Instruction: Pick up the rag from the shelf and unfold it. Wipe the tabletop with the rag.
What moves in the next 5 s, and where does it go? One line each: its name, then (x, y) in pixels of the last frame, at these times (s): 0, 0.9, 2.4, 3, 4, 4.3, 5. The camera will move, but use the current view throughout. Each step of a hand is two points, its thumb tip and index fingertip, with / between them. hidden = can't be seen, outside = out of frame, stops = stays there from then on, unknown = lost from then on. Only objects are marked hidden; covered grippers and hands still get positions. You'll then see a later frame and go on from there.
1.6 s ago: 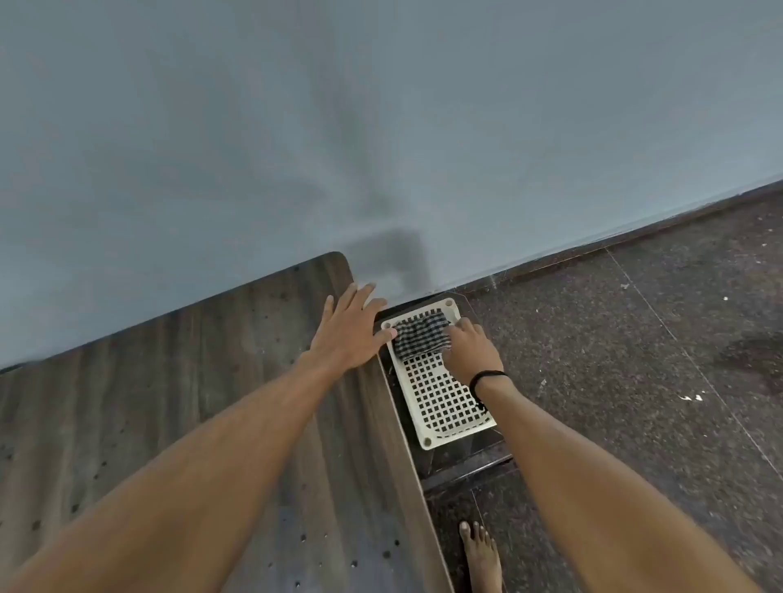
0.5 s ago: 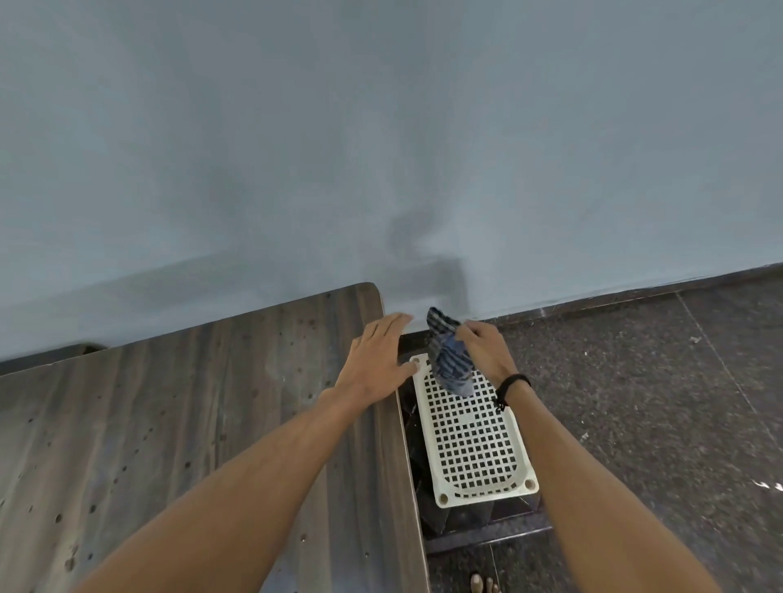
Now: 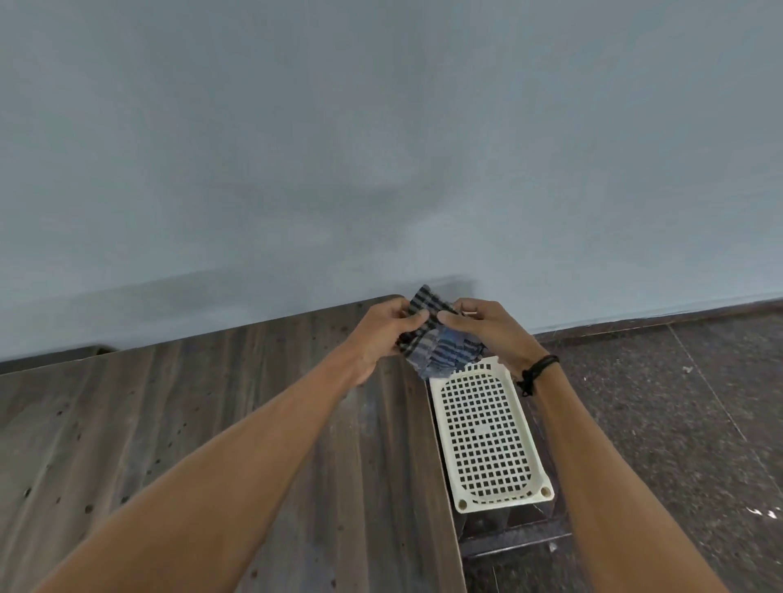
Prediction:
checkered grey rag: (438, 336) (358, 337) (377, 347) (379, 345) (382, 340) (382, 368) (388, 382)
left hand: (429, 313)/(429, 313) (345, 343)/(355, 328) (330, 418)/(305, 358) (308, 439)/(302, 357) (308, 439)/(302, 357) (308, 440)/(302, 357) (295, 466)/(297, 370)
right hand: (435, 311)/(442, 325) (367, 280)/(367, 279) (350, 370)/(351, 342) (349, 353)/(358, 323) (355, 345)/(367, 319) (356, 379)/(364, 348) (358, 384)/(371, 354)

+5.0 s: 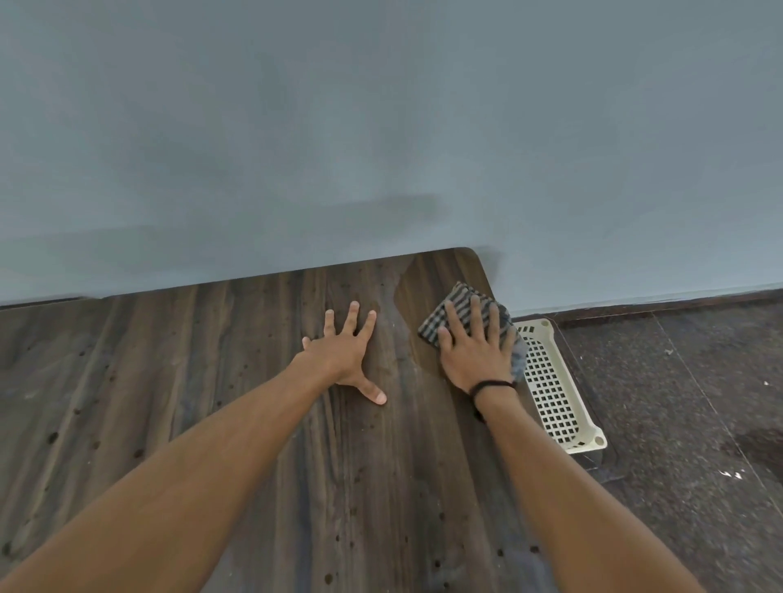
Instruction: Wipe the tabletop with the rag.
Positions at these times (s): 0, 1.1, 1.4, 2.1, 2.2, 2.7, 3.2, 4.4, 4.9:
checkered grey rag: (472, 328) (485, 433) (496, 433) (522, 492) (523, 472) (504, 455) (538, 500) outside outside
left hand: (383, 407)/(371, 314) (372, 442)/(367, 340) (388, 488)/(371, 374) (393, 500)/(373, 378) (392, 496)/(372, 373) (423, 535)/(392, 407) (411, 549)/(392, 407) (413, 545)/(390, 418) (413, 543)/(389, 415)
right hand: (443, 328)/(451, 300) (443, 452)/(443, 407) (456, 441)/(459, 397) (478, 511)/(477, 457) (486, 482)/(487, 433) (461, 467)/(466, 419) (500, 507)/(500, 456) outside outside

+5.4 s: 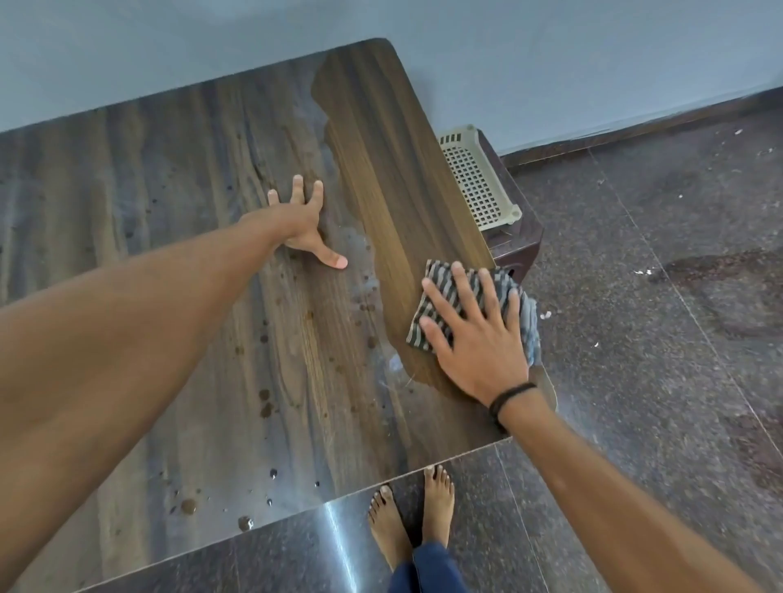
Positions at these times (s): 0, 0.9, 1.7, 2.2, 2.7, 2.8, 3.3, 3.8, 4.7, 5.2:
checkered grey rag: (472, 313) (436, 390) (445, 396) (424, 361) (373, 306) (379, 307) (384, 254) (390, 259) (367, 204) (348, 173)
left hand: (349, 269)/(317, 186) (349, 270)/(319, 187) (278, 287)/(265, 197) stops
right hand: (428, 321)/(431, 280) (388, 425)/(378, 378) (402, 436)/(386, 389) (375, 390)/(366, 345) (323, 326)/(318, 286) (334, 337)/(321, 298) (331, 269)/(333, 230) (343, 271)/(345, 234) (320, 210)/(327, 178) (300, 180)/(304, 149)

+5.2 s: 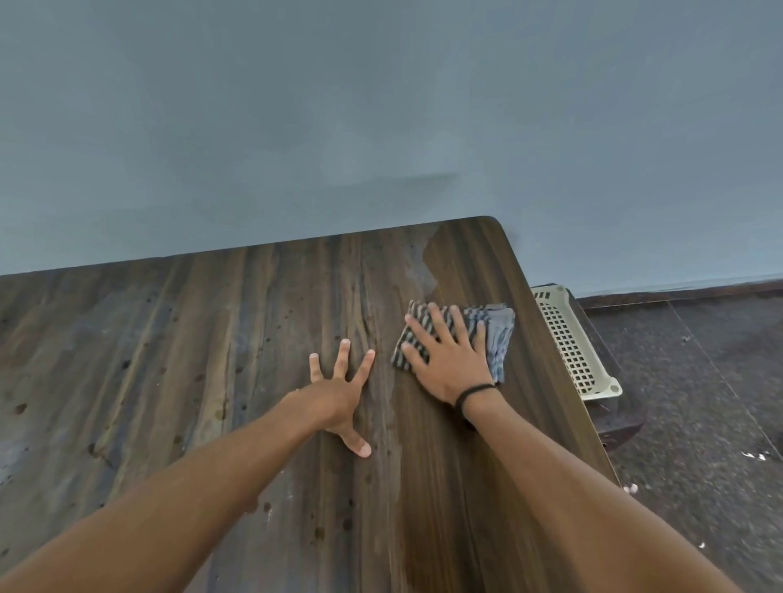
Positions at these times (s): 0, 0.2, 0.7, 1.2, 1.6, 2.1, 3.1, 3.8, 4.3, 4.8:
checkered grey rag: (453, 341) (466, 324) (447, 318) (435, 283) (431, 293) (443, 249) (404, 258) (397, 254) (388, 270) (403, 287)
left hand: (365, 457)/(369, 353) (373, 411)/(366, 319) (351, 361)/(349, 283) (353, 361)/(349, 283) (358, 329)/(345, 261) (356, 329)/(343, 258) (332, 321)/(325, 255) (332, 322)/(323, 255) (304, 332)/(304, 263) (305, 331)/(304, 262)
right hand: (407, 343)/(412, 311) (419, 318)/(427, 290) (404, 319)/(410, 292) (391, 281)/(399, 259) (392, 297)/(397, 272) (400, 246)/(411, 228) (365, 263)/(369, 242) (360, 256)/(365, 237) (347, 269)/(356, 247) (365, 285)/(375, 260)

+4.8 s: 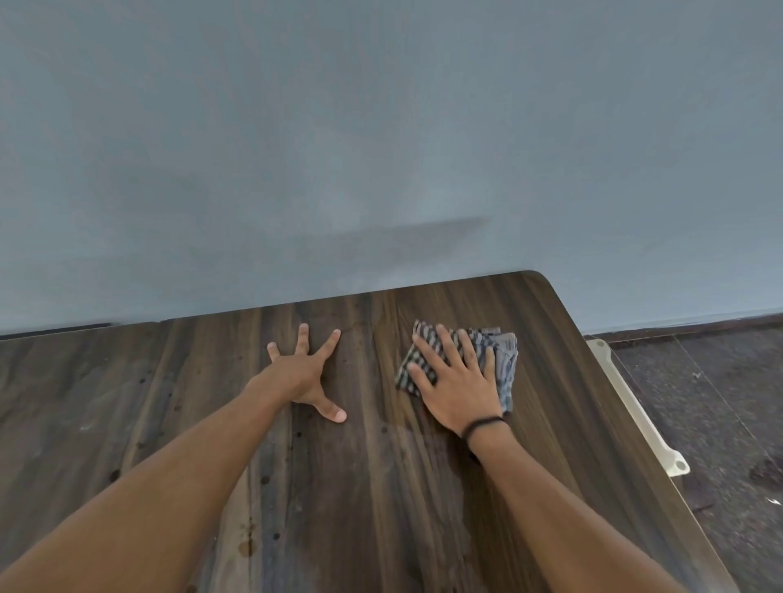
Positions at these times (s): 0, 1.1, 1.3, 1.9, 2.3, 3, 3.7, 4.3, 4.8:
checkered grey rag: (458, 364) (427, 313) (413, 311) (441, 356) (461, 381) (460, 467) (517, 526) outside outside
left hand: (343, 421)/(335, 330) (343, 421)/(333, 331) (343, 422)/(334, 331) (344, 422)/(334, 332) (343, 419)/(333, 332) (354, 554)/(336, 422) outside/(331, 487) outside/(331, 491) outside/(348, 541)
right hand: (414, 362)/(420, 329) (379, 310)/(389, 286) (370, 311)/(377, 287) (399, 359)/(401, 329) (412, 378)/(419, 345) (411, 477)/(410, 427) (455, 521)/(460, 466) outside/(465, 546) outside/(478, 553)

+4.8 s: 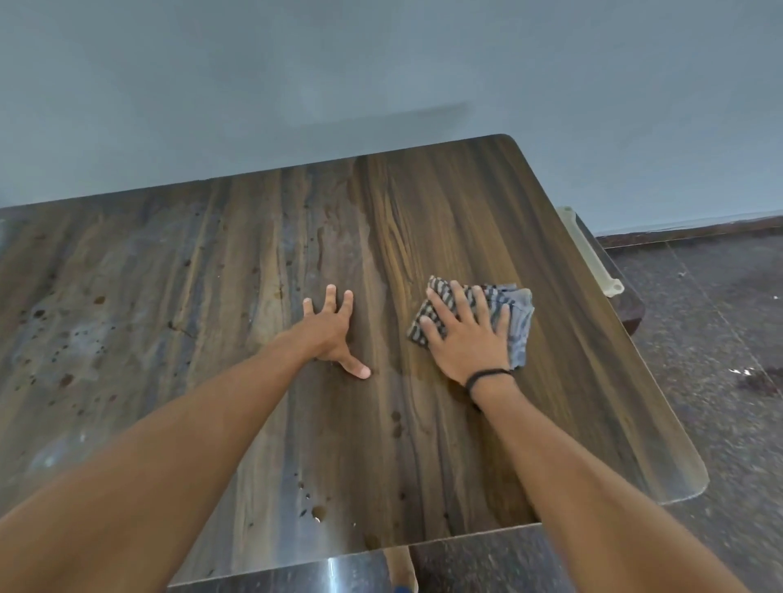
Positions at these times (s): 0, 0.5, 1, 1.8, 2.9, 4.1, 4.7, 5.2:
checkered grey rag: (471, 320) (488, 353) (490, 428) (493, 480) (406, 414) (381, 317) (386, 273) (372, 251)
left hand: (368, 375)/(346, 289) (369, 378)/(345, 296) (360, 435)/(347, 333) (360, 436)/(347, 334) (314, 387)/(305, 299) (301, 328)/(293, 257) (299, 309)/(299, 241) (299, 290)/(300, 227)
right hand: (427, 319)/(433, 288) (437, 358)/(438, 323) (436, 438)/(432, 393) (442, 511)/(430, 458) (356, 439)/(354, 396) (337, 328)/(341, 297) (346, 282)/(349, 258) (334, 259)/(338, 235)

